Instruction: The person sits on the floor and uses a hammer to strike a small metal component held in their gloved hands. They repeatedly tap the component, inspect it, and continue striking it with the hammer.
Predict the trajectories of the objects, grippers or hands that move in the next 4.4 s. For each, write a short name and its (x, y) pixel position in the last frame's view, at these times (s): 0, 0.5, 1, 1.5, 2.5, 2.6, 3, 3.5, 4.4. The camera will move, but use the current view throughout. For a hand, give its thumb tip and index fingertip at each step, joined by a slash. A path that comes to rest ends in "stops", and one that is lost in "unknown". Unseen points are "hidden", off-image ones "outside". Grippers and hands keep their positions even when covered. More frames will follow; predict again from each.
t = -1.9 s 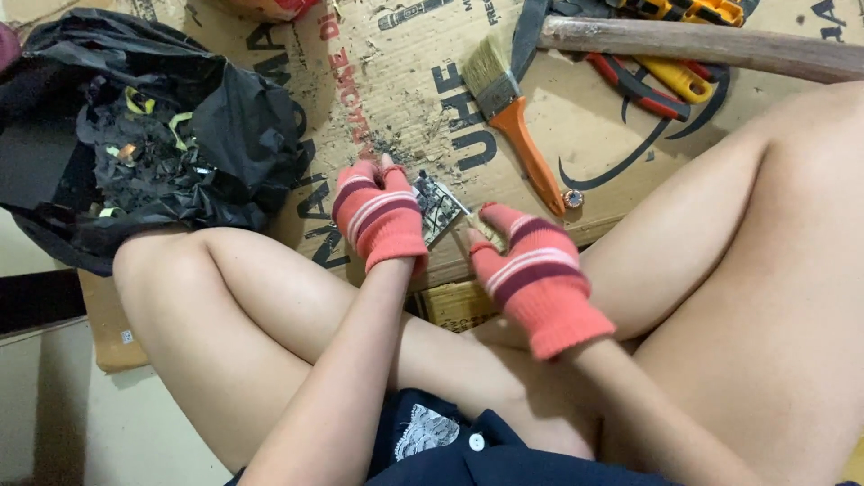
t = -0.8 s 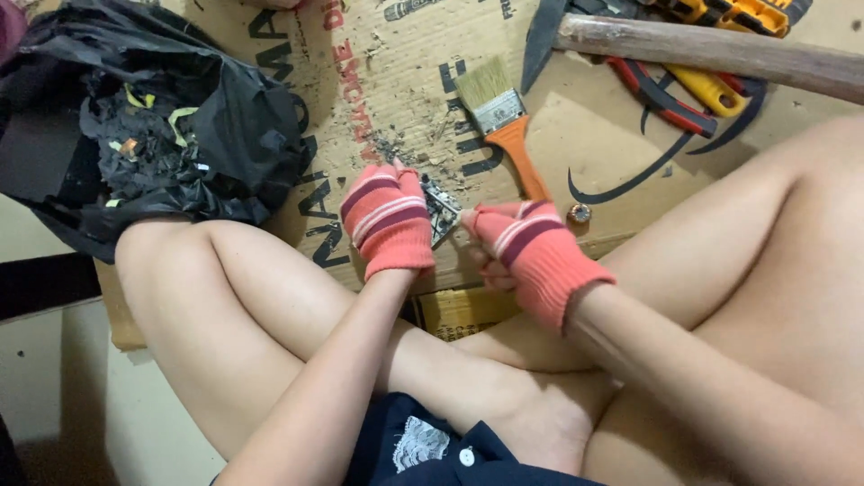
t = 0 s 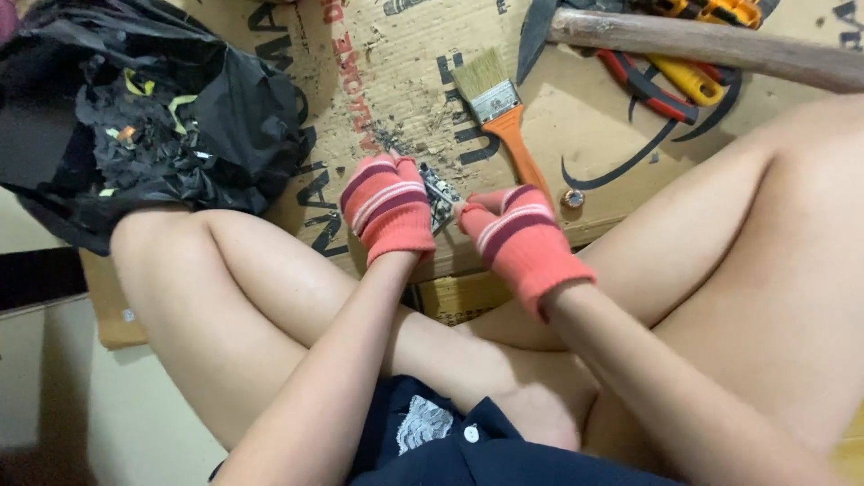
screwdriver with cloth-wrapped wooden handle: (456, 207) (439, 209) (470, 121) (481, 170) (504, 166) (496, 166) (486, 185) (445, 163) (516, 161)
small circuit board with metal plate: (436, 200) (437, 189) (428, 258) (354, 476) outside outside outside outside outside
small round copper coil: (572, 198) (572, 198) (572, 198) (564, 197) (546, 194) (544, 191) (531, 197) (439, 207) (439, 209)
left hand: (404, 149)/(401, 166) (410, 152)/(405, 166) (425, 135)/(420, 147) (382, 138)/(383, 142) (401, 155)/(398, 148) (393, 165)/(389, 157) (385, 174)/(380, 164) (381, 174)/(372, 165) (406, 170)/(391, 157)
right hand: (464, 221)/(461, 208) (443, 219)/(447, 220) (468, 180)/(479, 174) (571, 178)/(569, 149) (532, 216)/(529, 190) (532, 213)/(532, 188) (518, 216)/(517, 190) (447, 227)/(439, 199) (550, 147)/(556, 120)

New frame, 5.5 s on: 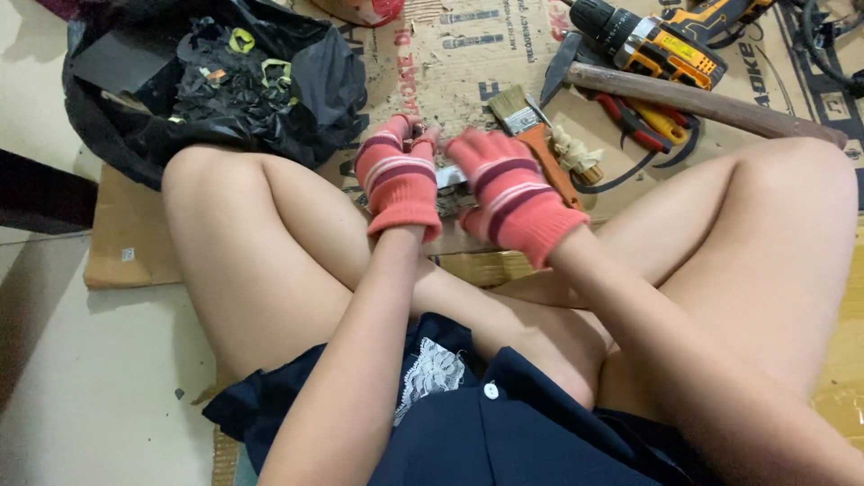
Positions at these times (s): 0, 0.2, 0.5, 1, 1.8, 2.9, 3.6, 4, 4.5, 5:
screwdriver with cloth-wrapped wooden handle: (568, 149) (568, 149) (568, 149) (574, 138) (521, 135) (509, 115) (484, 122) (489, 124) (530, 122) (531, 124)
small circuit board with metal plate: (452, 189) (452, 189) (452, 189) (452, 189) (452, 189) (452, 189) (475, 186) (490, 201) (494, 178) (494, 178)
small round copper coil: (423, 135) (425, 135) (465, 157) (490, 177) (498, 185) (489, 175) (471, 180) (477, 173) (484, 163) (483, 167)
left hand: (439, 130)/(426, 124) (441, 136)/(429, 128) (483, 163)/(468, 152) (499, 193)/(495, 168) (491, 194)/(493, 182) (496, 183)/(496, 158) (484, 186)/(486, 159) (499, 183)/(501, 153) (487, 174)/(492, 143) (476, 170)/(483, 134)
right hand: (471, 215)/(456, 147) (479, 190)/(461, 155) (508, 187)/(491, 169) (575, 158)/(580, 128) (529, 125)/(530, 127) (489, 126)/(504, 120) (467, 133)/(482, 137) (469, 139)/(485, 143) (504, 134)/(515, 143) (510, 126)/(525, 123)

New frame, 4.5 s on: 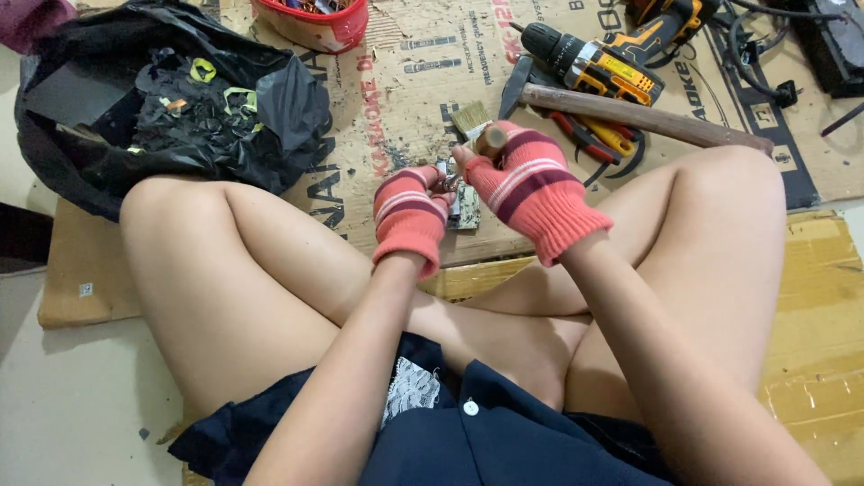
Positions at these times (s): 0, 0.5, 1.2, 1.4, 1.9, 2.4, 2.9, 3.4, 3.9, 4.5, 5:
screwdriver with cloth-wrapped wooden handle: (483, 146) (487, 148) (454, 150) (470, 146) (466, 178) (567, 163) (563, 168) (571, 168) (567, 158) (538, 146) (508, 143)
small circuit board with metal plate: (463, 203) (463, 203) (463, 203) (463, 203) (463, 203) (463, 203) (479, 182) (383, 142) (377, 155) stops
small round copper coil: (445, 181) (445, 185) hidden hidden hidden (494, 192) (494, 192) (494, 192) (477, 184) (459, 176) (459, 178)
left hand: (448, 194)/(451, 163) (437, 190)/(441, 155) (438, 156)/(437, 121) (508, 141)/(489, 102) (419, 122)/(427, 129) (427, 164)/(426, 163) (495, 164)/(490, 153) (474, 169)/(476, 148) (498, 187)/(499, 178) (473, 197)/(463, 184) (464, 198)/(454, 183)
right hand: (461, 156)/(472, 164) (467, 148)/(481, 144) (450, 148)/(458, 165) (459, 159)/(462, 169) (450, 189)/(456, 165) (548, 161)/(567, 149) (544, 166)/(562, 159) (552, 169)/(569, 160) (556, 163)/(572, 155) (525, 143)/(543, 129) (493, 145)/(510, 125)

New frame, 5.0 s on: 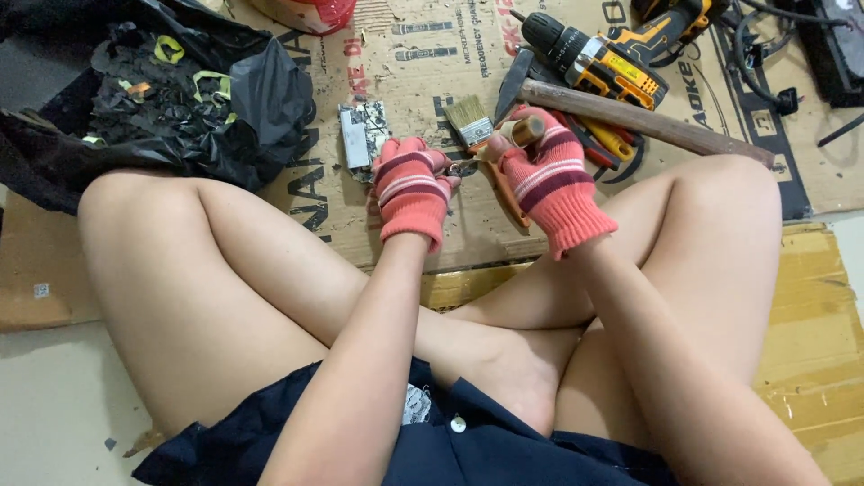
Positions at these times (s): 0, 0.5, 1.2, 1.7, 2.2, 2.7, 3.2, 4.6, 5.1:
screwdriver with cloth-wrapped wooden handle: (510, 138) (493, 137) (497, 140) (577, 162) (534, 149) (506, 134) (511, 133) (504, 131) (476, 132)
small round copper coil: (452, 169) (454, 171) (452, 179) (481, 177) (475, 182) (471, 184) (471, 180) hidden hidden
left hand: (458, 190)/(447, 174) (459, 186)/(448, 167) (447, 176)/(436, 150) (484, 187)/(476, 169) (478, 192)/(469, 180) (473, 194)/(466, 183) (470, 189)/(465, 180) (553, 132)/(558, 96) (514, 105)/(500, 141)
right hand: (493, 139)/(512, 117) (473, 154)/(480, 125) (477, 152)/(490, 125) (560, 154)/(580, 144) (519, 150)/(536, 129) (506, 147)/(503, 111) (511, 151)/(509, 118) (494, 170)/(487, 143) (578, 121)/(585, 80)

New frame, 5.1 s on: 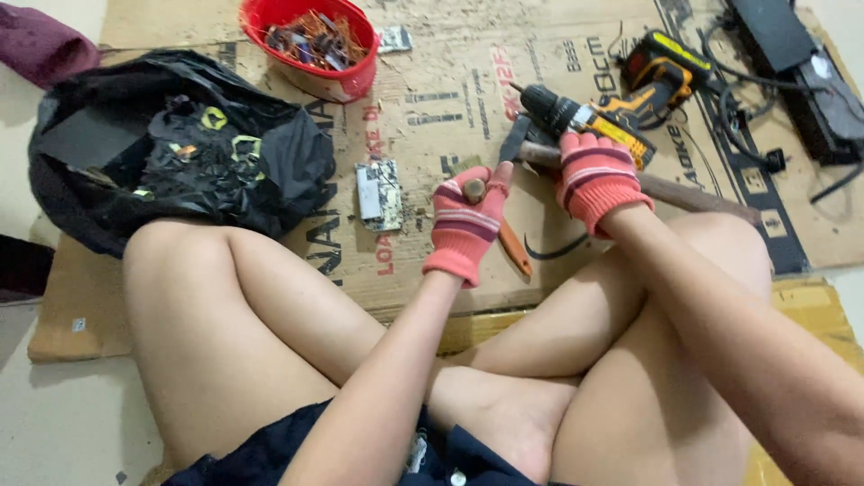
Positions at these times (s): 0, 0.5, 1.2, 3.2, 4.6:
screwdriver with cloth-wrapped wooden handle: (474, 190) (471, 190) (485, 173) (481, 169) (486, 159)
hammer with wooden handle: (628, 181) (631, 196) (641, 327) (609, 335) (630, 321)
left hand: (506, 167)/(495, 198) (502, 167)/(498, 193) (510, 162)/(504, 169) (508, 152)/(502, 162) (512, 161)/(510, 167)
right hand: (569, 180)/(572, 146) (562, 196)/(577, 186) (594, 258)/(583, 172) (561, 228)/(534, 173) (578, 236)/(546, 162)

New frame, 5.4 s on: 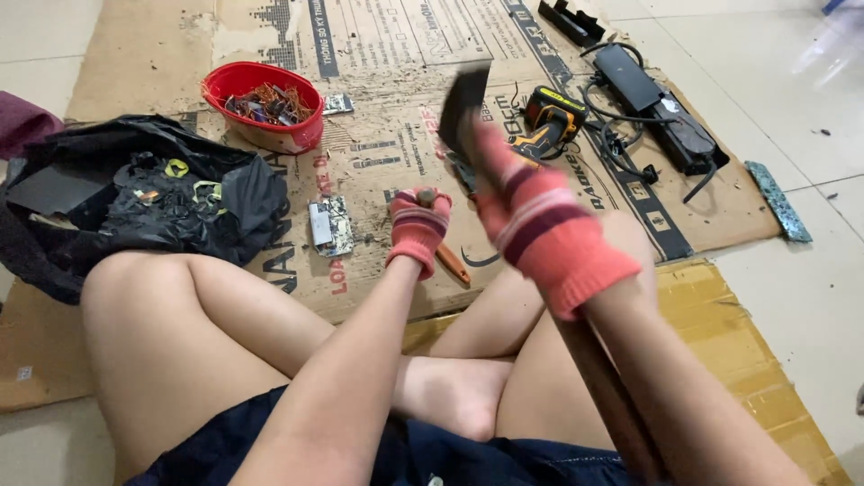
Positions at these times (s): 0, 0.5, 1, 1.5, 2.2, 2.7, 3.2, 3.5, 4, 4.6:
screwdriver with cloth-wrapped wooden handle: (425, 198) (422, 189) (431, 198) (423, 201) (423, 207) (393, 216) (354, 229) (366, 241) (388, 242) (418, 271)
hammer with wooden handle: (547, 263) (516, 223) (528, 280) (536, 250) (514, 257) (518, 295) (579, 227) (565, 225) (557, 220) (557, 220)
small round copper coil: hidden hidden hidden hidden hidden hidden (404, 240) (422, 227) (444, 237) (473, 248)
left hand: (441, 190)/(440, 196) (438, 185)/(438, 195) (447, 197)/(440, 206) (441, 190)/(439, 198) (445, 202)/(442, 209) (434, 205)/(433, 209) (307, 225)/(330, 230) (323, 216)/(330, 236) (341, 214)/(373, 223) (431, 279)/(409, 276)
right hand: (473, 161)/(476, 174) (472, 206)/(459, 148) (449, 201)/(433, 188) (467, 213)/(464, 192) (473, 205)/(442, 133) (470, 245)/(438, 178) (519, 229)/(490, 185) (500, 235)/(492, 188) (451, 215)/(443, 224) (460, 213)/(468, 246)

